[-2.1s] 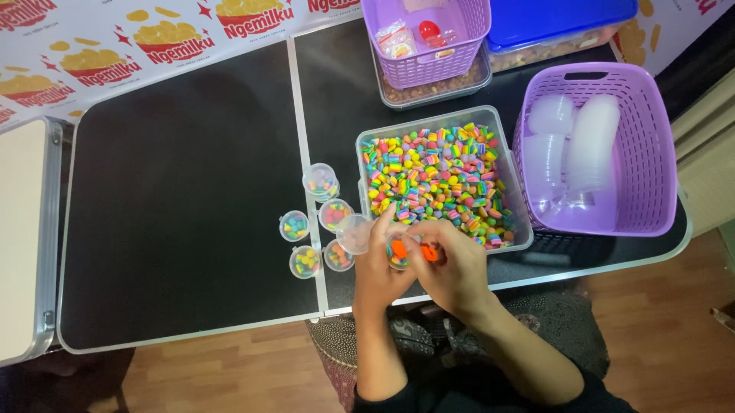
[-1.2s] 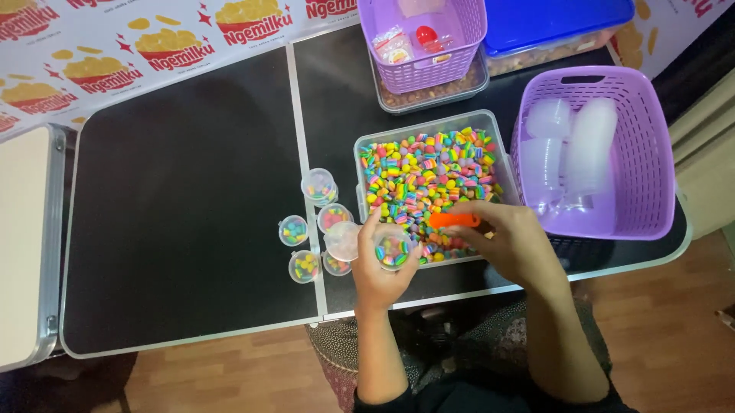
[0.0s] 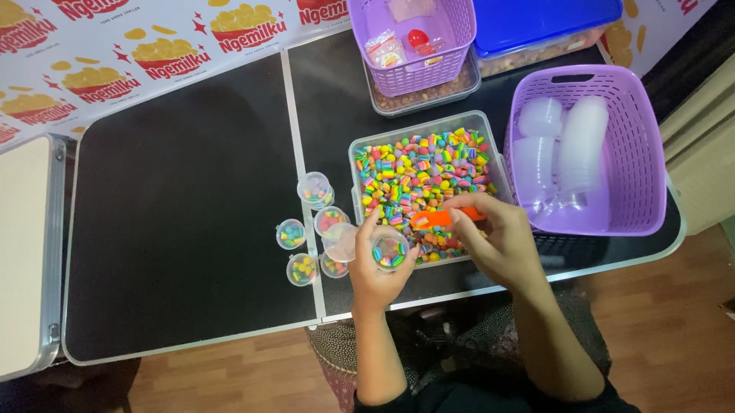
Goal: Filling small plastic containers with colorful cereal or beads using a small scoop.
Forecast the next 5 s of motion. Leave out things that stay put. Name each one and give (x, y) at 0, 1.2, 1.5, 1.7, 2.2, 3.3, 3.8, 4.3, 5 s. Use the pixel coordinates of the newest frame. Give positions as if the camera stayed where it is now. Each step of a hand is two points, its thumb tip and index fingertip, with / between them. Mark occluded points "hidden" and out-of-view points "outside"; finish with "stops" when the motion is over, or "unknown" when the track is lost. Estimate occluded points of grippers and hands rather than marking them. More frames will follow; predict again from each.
small orange scoop: (443, 218) (405, 243) (397, 240) (394, 244) (392, 249) (398, 230) (402, 237) (411, 238) (436, 221)
left hand: (416, 246)/(376, 210) (417, 252)/(372, 210) (411, 251)/(371, 210) (407, 249)/(371, 209) (391, 248)/(373, 208) (413, 249)/(376, 209) stops
right hand: (447, 218)/(436, 209) (389, 247)/(382, 233) (390, 243)/(383, 229) (380, 245)/(375, 234) (375, 248)/(377, 242) (403, 214)/(390, 227) (399, 234)/(391, 234) (407, 237)/(397, 231) (431, 224)/(422, 216)

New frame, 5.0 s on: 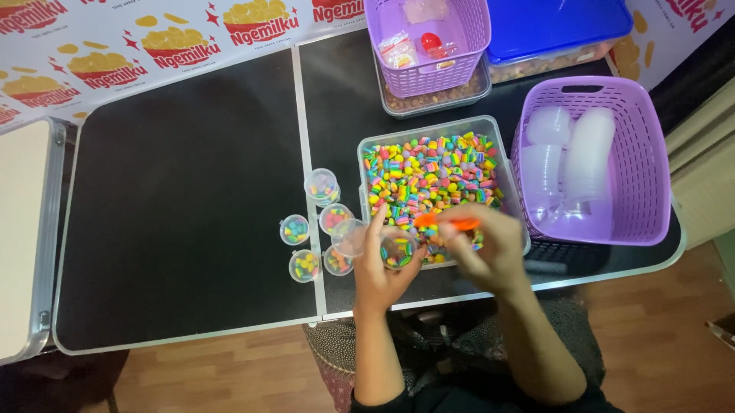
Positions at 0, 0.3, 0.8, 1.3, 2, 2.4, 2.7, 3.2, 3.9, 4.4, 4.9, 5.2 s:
small orange scoop: (446, 221) (480, 204) (464, 223) (462, 223) (460, 223) (458, 223) (456, 219) (428, 233) (444, 229) (464, 210) (453, 205) (471, 220)
right hand: (440, 224)/(432, 216) (487, 211)/(468, 203) (459, 216)/(449, 218) (456, 231)/(446, 228) (457, 226)/(446, 214) (460, 215)/(453, 216) (460, 213)/(453, 211) (438, 242)/(433, 235) (456, 223)/(444, 223) (472, 202)/(465, 200) (460, 206)/(459, 203) (474, 223)/(473, 216)

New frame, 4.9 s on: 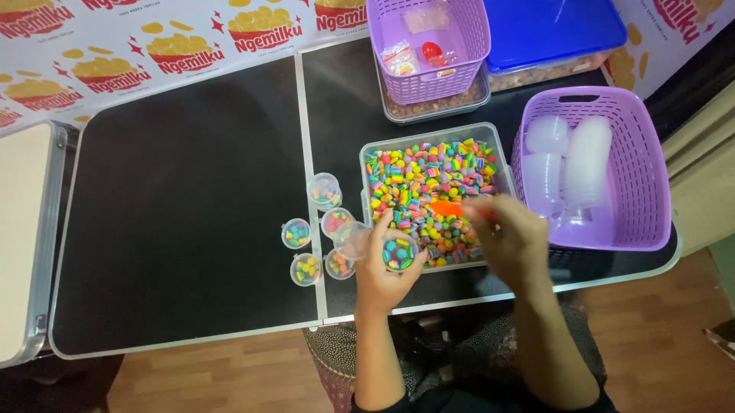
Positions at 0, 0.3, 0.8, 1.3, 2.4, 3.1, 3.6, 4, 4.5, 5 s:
small orange scoop: (455, 209) (473, 224) (482, 235) (468, 236) (482, 238) (474, 234) (468, 231) (466, 226) (426, 236) (423, 246)
right hand: (462, 210)/(460, 207) (476, 227)/(474, 220) (468, 237)/(467, 236) (465, 246)/(463, 249) (464, 242)/(460, 240) (460, 236)/(454, 237) (458, 233)/(453, 229) (462, 220)/(459, 216) (425, 234)/(424, 231) (420, 243)/(418, 245)

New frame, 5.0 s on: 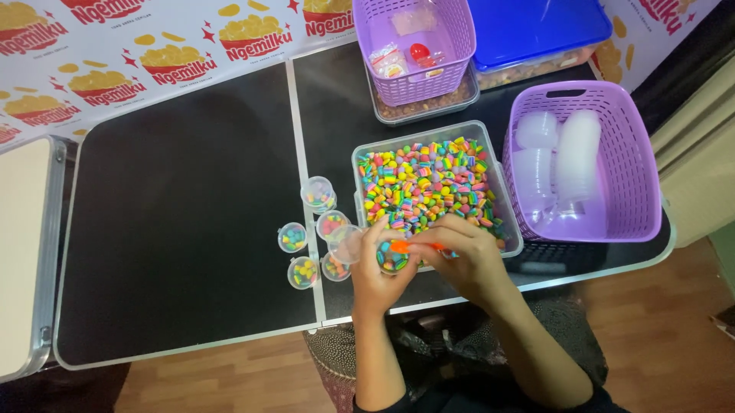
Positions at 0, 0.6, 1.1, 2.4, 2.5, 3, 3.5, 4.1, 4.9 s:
small orange scoop: (413, 247) (476, 229) (486, 220) stops
small clear plastic cup with hinged lid: (392, 255) (395, 260) (430, 303) (427, 266) (419, 248) (290, 240) stops
left hand: (419, 253)/(389, 218) (427, 258)/(380, 225) (463, 314)/(355, 258) (435, 281)/(424, 259) (438, 275)/(423, 249) (302, 248)/(296, 256) (318, 250)/(316, 251) (374, 257)/(366, 248) (378, 255)/(381, 252)
right hand: (411, 244)/(409, 246) (461, 217)/(462, 210) (484, 299)/(431, 207) (436, 277)/(428, 261) (429, 274)/(424, 265) (417, 254)/(410, 218) (546, 209)/(556, 194) (550, 211)/(551, 209) (597, 215)/(597, 199)

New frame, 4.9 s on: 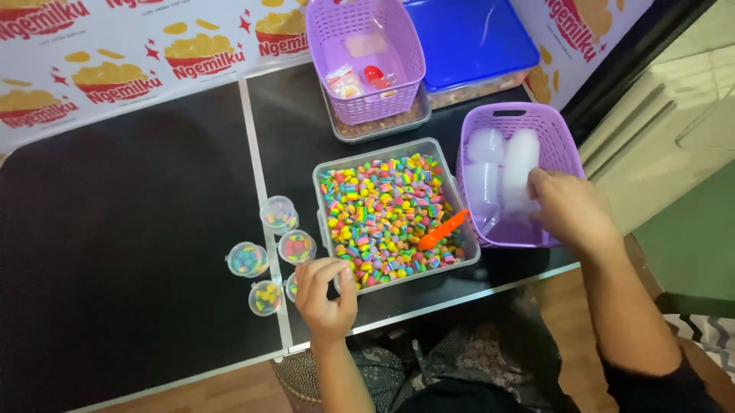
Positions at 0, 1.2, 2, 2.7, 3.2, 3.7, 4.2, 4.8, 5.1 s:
small orange scoop: (443, 229) (443, 229) (439, 230) (436, 238) (439, 221) (419, 234) (411, 241) (415, 257) (427, 232)
small clear plastic cup with hinged lid: hidden (539, 191) (354, 257) (345, 260) stops
left hand: (344, 269)/(347, 265) (343, 275)/(345, 271) (372, 262)/(343, 234) (370, 260)/(333, 238) (357, 263)/(321, 243) (361, 263)/(329, 241) (363, 264)/(332, 243) stops
right hand: (541, 215)/(539, 200) (567, 179)/(560, 180) (445, 237)/(444, 218) (446, 242)/(448, 233) (448, 220)/(437, 219) (425, 236)/(414, 226) (416, 238)/(408, 237) (419, 246)/(413, 251) (429, 232)/(423, 229)

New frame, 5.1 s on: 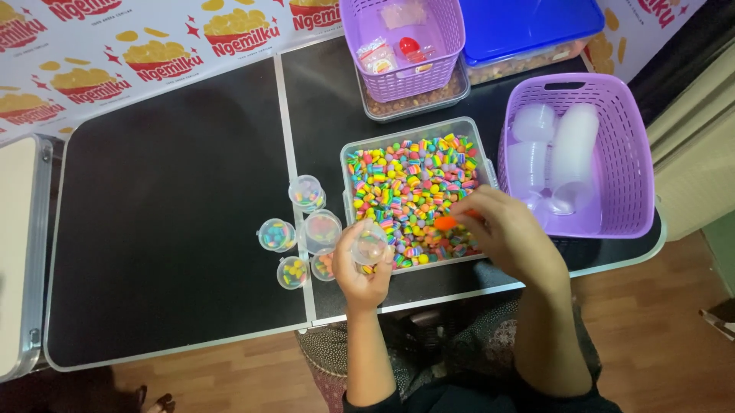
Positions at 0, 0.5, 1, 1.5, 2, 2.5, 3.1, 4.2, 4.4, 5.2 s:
small orange scoop: (456, 219) (420, 245) (441, 222) (421, 226) (426, 219) (433, 233) (440, 224) (440, 229) (439, 227) (391, 245)
small clear plastic cup with hinged lid: (367, 244) (369, 244) (388, 244) (390, 246) (388, 241) (376, 240) (378, 240) (380, 240) (382, 240) (386, 238)
left hand: (391, 247)/(362, 225) (391, 246)/(365, 225) (407, 252)/(387, 225) (409, 251)/(389, 223) (405, 244)/(383, 219) (388, 242)/(368, 215) (392, 244)/(372, 215) (393, 244)/(374, 216) (396, 245)/(376, 216) (400, 246)/(377, 212)
right hand: (458, 220)/(453, 216) (432, 238)/(417, 244) (442, 218)/(436, 216) (426, 227)/(426, 231) (431, 221)/(429, 224) (440, 228)/(427, 228) (439, 218)/(428, 209) (449, 222)/(435, 218) (445, 222)/(431, 214) (400, 245)/(399, 248)

